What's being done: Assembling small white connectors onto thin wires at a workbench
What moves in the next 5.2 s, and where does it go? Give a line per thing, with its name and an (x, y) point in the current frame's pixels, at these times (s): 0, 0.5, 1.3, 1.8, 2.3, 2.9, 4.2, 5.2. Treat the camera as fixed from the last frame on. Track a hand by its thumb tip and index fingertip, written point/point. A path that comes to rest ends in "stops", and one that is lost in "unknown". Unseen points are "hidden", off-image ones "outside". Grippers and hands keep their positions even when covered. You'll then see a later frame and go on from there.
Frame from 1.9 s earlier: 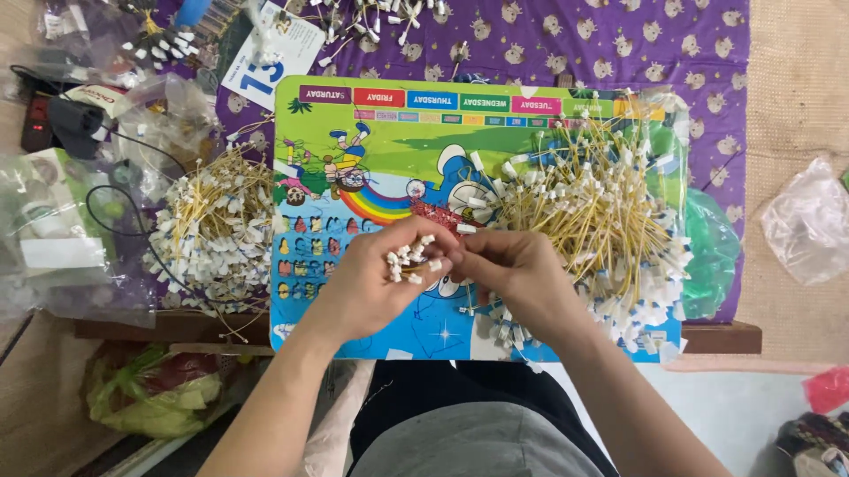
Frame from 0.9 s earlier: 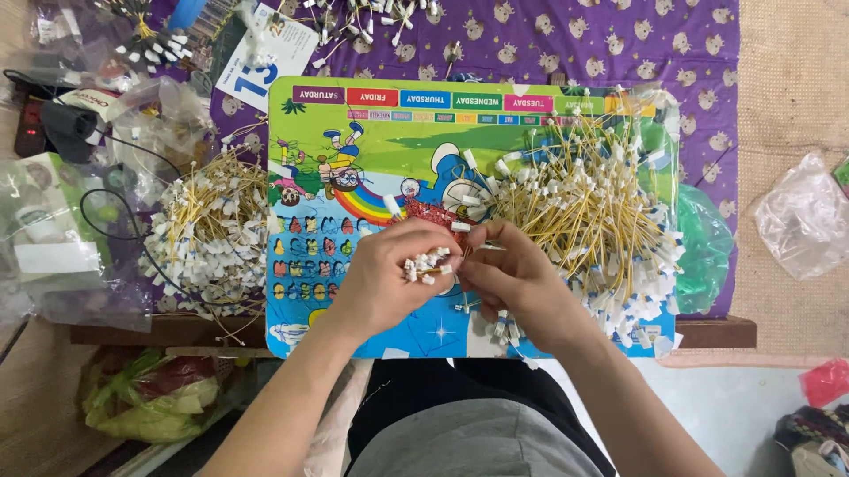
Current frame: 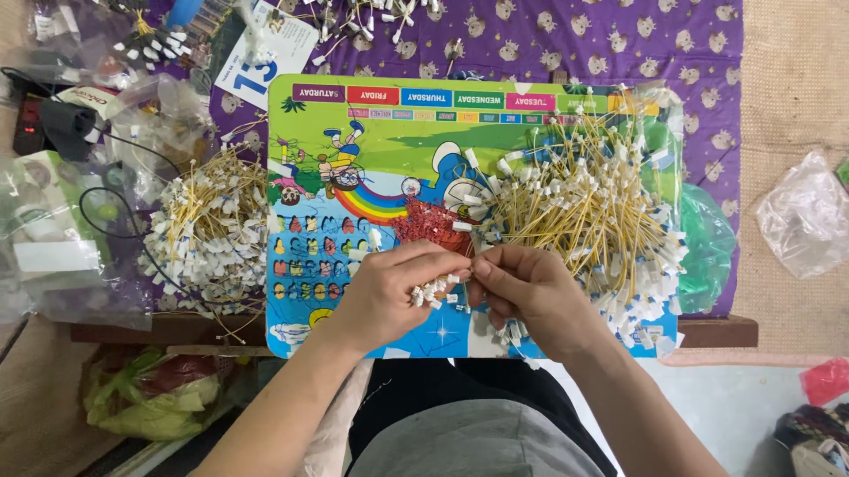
bundle of yellow wires with white connectors: (432, 290) (433, 269) (374, 240) (360, 229) (357, 193) (415, 270) (430, 287) (326, 203)
thin yellow wire with white connector: (472, 260) (461, 277) hidden hidden hidden hidden hidden hidden
thin yellow wire with white connector: hidden hidden hidden (667, 228) (539, 226) (437, 247) (467, 256) hidden
left hand: (456, 277)/(469, 269) (475, 291)/(464, 275) (363, 243)/(390, 203) (358, 244)/(369, 213) (358, 200)/(353, 213) (432, 260)/(436, 243) (441, 274)/(465, 265) (336, 218)/(344, 204)
right hand: (477, 264)/(470, 276) (463, 278)/(457, 284) (597, 189)/(590, 184) (689, 219)/(683, 207) (552, 208)/(546, 193) (439, 248)/(433, 241) (462, 262)/(454, 272) (482, 249)/(478, 242)

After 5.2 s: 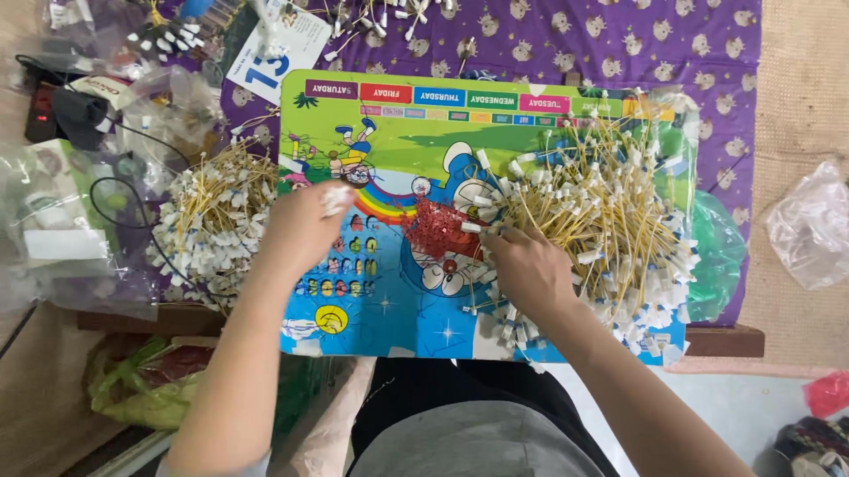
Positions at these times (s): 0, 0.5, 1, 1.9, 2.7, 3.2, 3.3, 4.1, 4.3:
bundle of yellow wires with white connectors: (337, 200) (389, 199) (418, 261) (426, 288) (432, 295) (425, 274) (426, 272) (353, 223) (375, 231)
thin yellow wire with white connector: hidden (527, 257) (456, 258) (469, 261) (474, 259) (465, 269) (463, 270) hidden hidden
thin yellow wire with white connector: hidden hidden hidden hidden hidden hidden hidden (543, 219) (572, 234)
left hand: (347, 215)/(355, 202) (380, 214)/(384, 198) (450, 257)/(456, 250) (456, 275)/(466, 269) (455, 279)/(471, 279) (459, 296)/(462, 281) (459, 295)/(462, 279) (344, 238)/(363, 220) (372, 239)/(383, 213)
right hand: (492, 250)/(487, 243) (545, 258)/(530, 257) (460, 257)/(455, 257) (471, 262)/(464, 275) (468, 266)/(467, 279) (459, 283)/(466, 290) (456, 282)/(461, 290) (557, 214)/(543, 207) (585, 239)/(588, 223)

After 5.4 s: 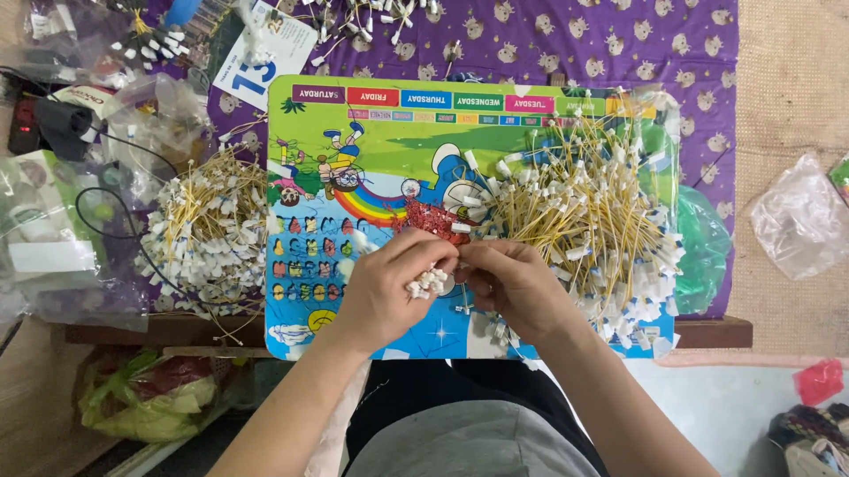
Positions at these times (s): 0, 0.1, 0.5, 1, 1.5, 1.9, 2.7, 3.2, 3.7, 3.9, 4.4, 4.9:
bundle of yellow wires with white connectors: (426, 282) (417, 277) (416, 277) (418, 282) (421, 259) (312, 229) (374, 214) (412, 269) (397, 270) (413, 274) (426, 283) (424, 290)
thin yellow wire with white connector: hidden hidden hidden hidden hidden hidden (528, 269) (441, 263) (448, 266) (466, 251) stops
left hand: (450, 264)/(458, 262) (451, 263)/(457, 260) (447, 267)/(456, 263) (446, 266)/(459, 264) (460, 285)/(455, 268) (351, 222)/(351, 234) (380, 230)/(367, 215) (440, 254)/(437, 252) (443, 259)/(450, 254) (449, 268)/(458, 259) (448, 270)/(459, 266) (449, 271)/(465, 267)
right hand: (461, 251)/(452, 262) (462, 257)/(453, 263) (459, 266)/(464, 235) (455, 258)/(447, 264) (453, 275)/(449, 272) (580, 236)/(587, 230) (541, 270)/(533, 261) (445, 255)/(435, 264) (456, 261)/(446, 264) (464, 264)/(462, 234) (456, 265)/(451, 269) (460, 268)/(457, 274)

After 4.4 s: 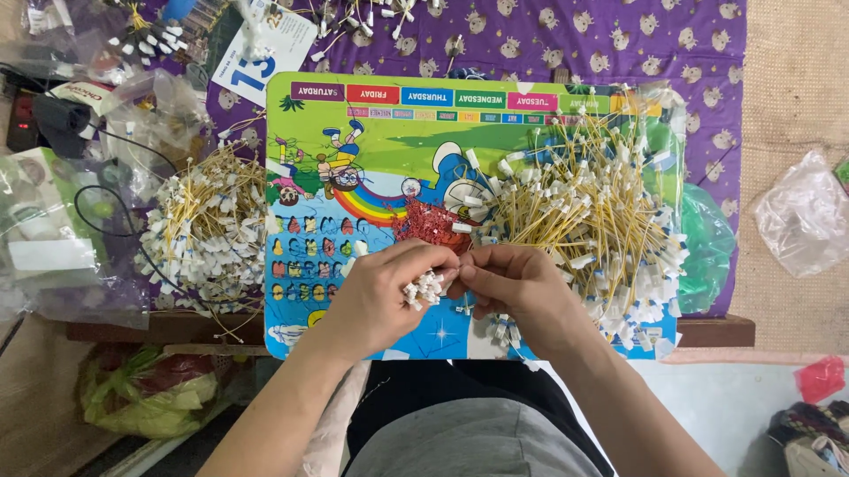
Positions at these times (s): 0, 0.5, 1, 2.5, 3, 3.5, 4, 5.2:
bundle of yellow wires with white connectors: (424, 289) (422, 297) (422, 295) (410, 284) (424, 294) (423, 297) (425, 257) (379, 205)
left hand: (447, 275)/(458, 272) (447, 277)/(463, 273) (458, 273)/(471, 268) (448, 269)/(453, 271) (457, 264)/(465, 262) (458, 268)/(474, 264) (464, 279)/(468, 265) (375, 219)/(383, 193)
right hand: (455, 270)/(450, 274) (459, 273)/(456, 279) (465, 270)/(459, 278) (460, 269)/(459, 276) (473, 265)/(465, 276) (472, 265)/(463, 280) (460, 272)/(457, 278) (581, 240)/(565, 235)

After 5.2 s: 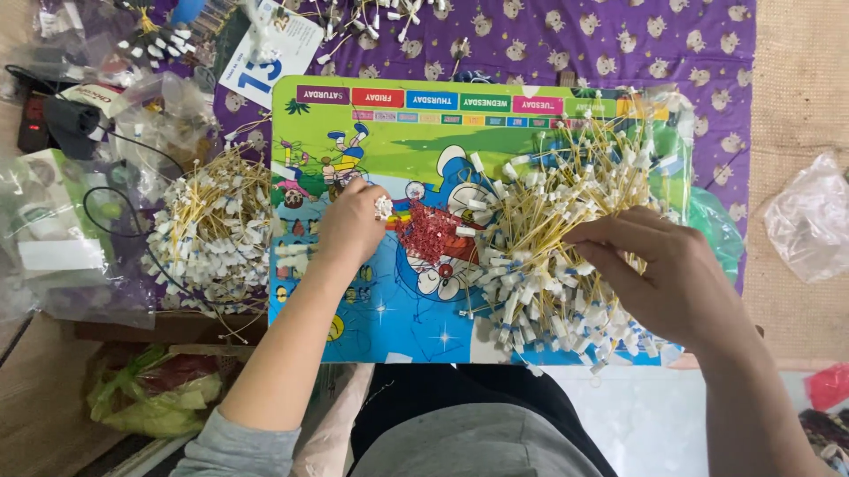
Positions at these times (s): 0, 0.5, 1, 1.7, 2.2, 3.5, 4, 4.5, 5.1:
bundle of yellow wires with white connectors: (382, 208) (369, 216) (406, 277) (409, 279) (427, 296) (407, 293) (370, 213) (393, 205) (400, 256)
thin yellow wire with white connector: (560, 242) (476, 258) (434, 308) (478, 256) (463, 266) (470, 273) (433, 308) (434, 305) (432, 261)
left hand: (378, 222)/(386, 196) (386, 225)/(390, 213) (453, 261)/(456, 252) (450, 271)/(461, 265) (450, 272)/(463, 270) (448, 297)/(443, 303) (366, 226)/(376, 217) (385, 218)/(382, 204) (424, 240)/(429, 244)
right hand: (584, 246)/(568, 241) (496, 255)/(481, 247) (464, 255)/(452, 255) (453, 276)/(457, 243) (468, 267)/(463, 267) (476, 277)/(468, 233) (457, 300)/(454, 292) (450, 290)/(449, 281) (440, 241)/(429, 246)

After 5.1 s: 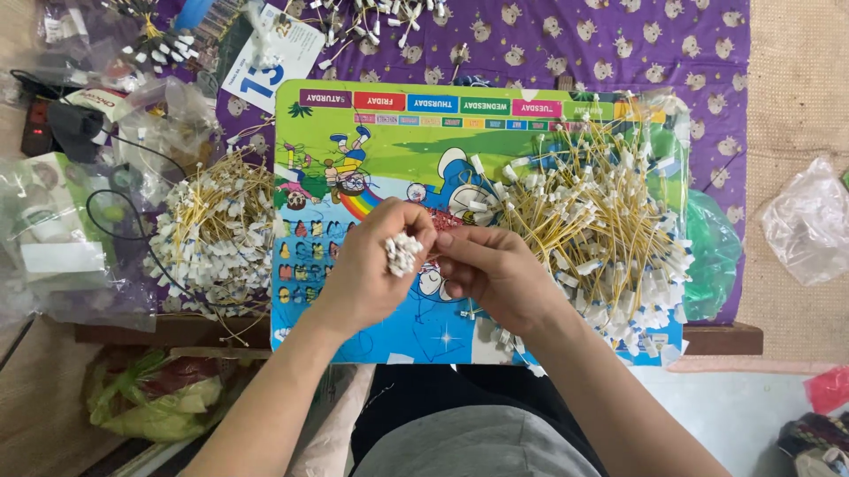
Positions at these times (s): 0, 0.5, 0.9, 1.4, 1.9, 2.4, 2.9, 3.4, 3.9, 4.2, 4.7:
bundle of yellow wires with white connectors: (402, 253) (387, 258) (413, 281) (413, 255) (341, 237) (360, 209) (379, 216) (404, 250) (417, 269) (420, 285) (413, 259)
thin yellow wire with white connector: (432, 258) (445, 254) (455, 259) (453, 276) hidden hidden hidden hidden hidden hidden hidden
thin yellow wire with white connector: hidden hidden hidden hidden hidden (623, 262) (450, 257) (431, 280) (470, 245) (463, 259) (457, 268)
left hand: (425, 237)/(430, 241) (439, 252)/(444, 250) (437, 266)/(450, 257) (452, 282)/(457, 263) (383, 227)/(393, 250) (370, 222)/(362, 198) (398, 236)/(402, 226) (446, 245)/(456, 235) (458, 264)/(461, 254) (452, 267)/(466, 258) (456, 277)/(459, 265)
right hand: (440, 239)/(429, 245) (459, 255)/(439, 249) (461, 258)/(447, 266) (456, 269)/(448, 274) (652, 202)/(656, 192) (642, 254)/(641, 254) (456, 247)/(449, 242) (458, 243)/(449, 243) (463, 264)/(466, 233) (466, 262)/(461, 265) (459, 265)/(454, 267)

